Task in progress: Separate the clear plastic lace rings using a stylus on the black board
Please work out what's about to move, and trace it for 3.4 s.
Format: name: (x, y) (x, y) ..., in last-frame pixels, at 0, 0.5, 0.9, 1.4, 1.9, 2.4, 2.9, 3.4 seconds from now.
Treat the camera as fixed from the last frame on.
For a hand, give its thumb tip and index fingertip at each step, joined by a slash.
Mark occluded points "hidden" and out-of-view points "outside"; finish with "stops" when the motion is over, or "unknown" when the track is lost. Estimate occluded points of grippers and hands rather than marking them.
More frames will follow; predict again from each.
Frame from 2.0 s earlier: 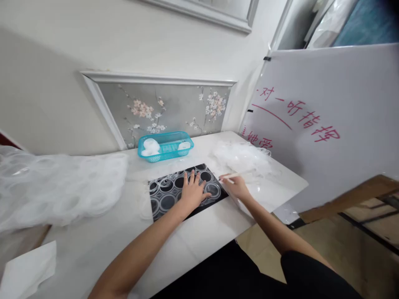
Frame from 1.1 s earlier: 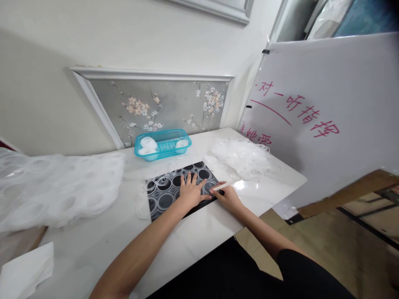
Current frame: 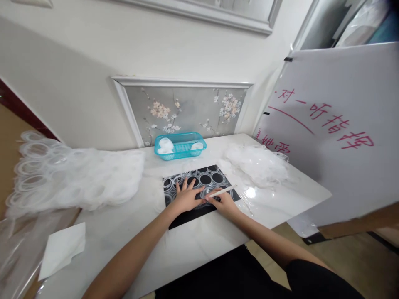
white stylus: (221, 192) (220, 198) (221, 192) (219, 204) (230, 181) (223, 190) (219, 208) (250, 164)
right hand: (207, 197)/(205, 198) (208, 198)/(204, 200) (209, 197)/(206, 197) (210, 196)/(206, 197) (220, 183)/(218, 184) (211, 197)/(210, 196) (212, 201)/(206, 202) (234, 165)/(230, 168)

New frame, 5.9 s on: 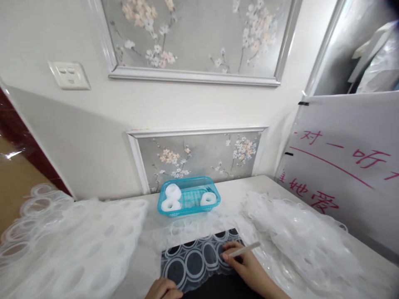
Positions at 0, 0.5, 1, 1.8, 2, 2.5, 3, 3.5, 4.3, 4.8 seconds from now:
white stylus: (244, 249) (245, 258) (259, 254) (257, 242) (252, 248) (251, 255) (251, 275) (282, 253) (236, 266) (237, 279)
clear plastic lace sheet: (199, 256) (201, 256) (201, 256) (206, 265) (206, 268) (205, 264) stops
right hand: (225, 253)/(225, 258) (226, 260)/(221, 263) (236, 250)/(229, 247) (240, 244)/(235, 244) (237, 248)/(230, 248) (236, 269)/(234, 269) (237, 281)/(230, 281) (261, 240)/(253, 235) (219, 280)/(216, 281) (219, 287)/(214, 288)

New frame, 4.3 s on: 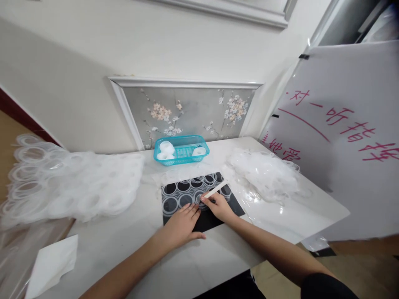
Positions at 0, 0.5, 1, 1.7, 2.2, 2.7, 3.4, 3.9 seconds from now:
white stylus: (215, 190) (215, 196) (215, 193) (215, 193) (223, 167) (199, 187) (196, 204) (196, 185)
left hand: (207, 239)/(201, 211) (208, 243)/(202, 212) (208, 245)/(203, 213) (208, 247)/(204, 212) (207, 257)/(204, 214) (214, 256)/(206, 219) (211, 261)/(206, 219) (197, 240)/(190, 219)
right hand: (203, 198)/(201, 199) (202, 201)/(199, 203) (202, 200)/(199, 201) (203, 201)/(199, 201) (214, 174)/(208, 174) (189, 201)/(186, 203) (192, 196)/(188, 196) (181, 192)/(178, 195)

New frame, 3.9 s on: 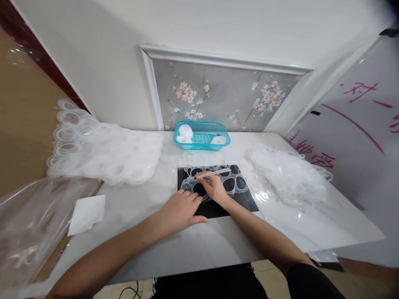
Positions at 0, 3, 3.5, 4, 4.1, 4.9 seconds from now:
white stylus: (213, 173) hidden (253, 176) (231, 179) (224, 175) (196, 179)
clear plastic lace sheet: (211, 181) (209, 190) stops

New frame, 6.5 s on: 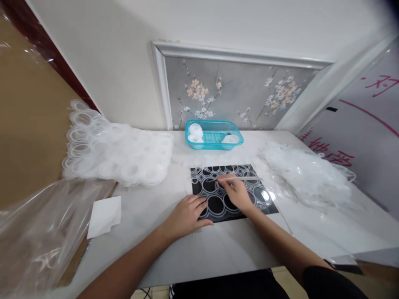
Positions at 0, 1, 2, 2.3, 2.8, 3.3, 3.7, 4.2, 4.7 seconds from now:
white stylus: (240, 179) (225, 191) (243, 180) (242, 181) (238, 189) (270, 153) (250, 175) (311, 163) (278, 165)
left hand: (214, 227)/(209, 204) (214, 235)/(212, 205) (215, 222)/(210, 204) (215, 223)/(211, 205) (214, 224)/(210, 205) (214, 224)/(211, 207) (230, 209)/(224, 199) (236, 198)/(230, 184) (223, 181)/(224, 177)
right hand: (223, 179)/(219, 181) (212, 194)/(207, 194) (228, 184)/(224, 185) (228, 184)/(224, 186) (227, 188)/(222, 188) (254, 159)/(247, 160) (240, 177)/(235, 180) (282, 156)/(275, 158) (268, 161)/(265, 161)

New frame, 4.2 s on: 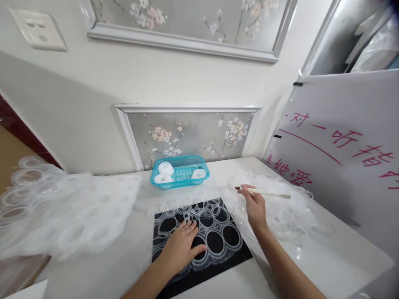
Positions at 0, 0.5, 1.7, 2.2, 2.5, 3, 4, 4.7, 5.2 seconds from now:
white stylus: (265, 193) (238, 199) (215, 211) (214, 212) (216, 213) (226, 217) (218, 210) stops
clear plastic ring: hidden hidden (193, 223) (178, 214) (180, 213) (193, 222) hidden hidden hidden
left hand: (206, 248)/(201, 228) (190, 227)/(193, 221) (187, 222)/(188, 225) (173, 204)/(172, 209) (175, 201)/(173, 207) (189, 213)/(186, 215) (215, 276)/(213, 243) (213, 274)/(213, 243) (214, 272)/(213, 242)
right hand: (240, 189)/(237, 191) (229, 197)/(227, 197) (203, 223)/(202, 227) (204, 223)/(202, 226) (204, 224)/(200, 226) (225, 225)/(221, 230) (207, 217)/(208, 222) (206, 219)/(206, 225) (206, 219)/(206, 226)

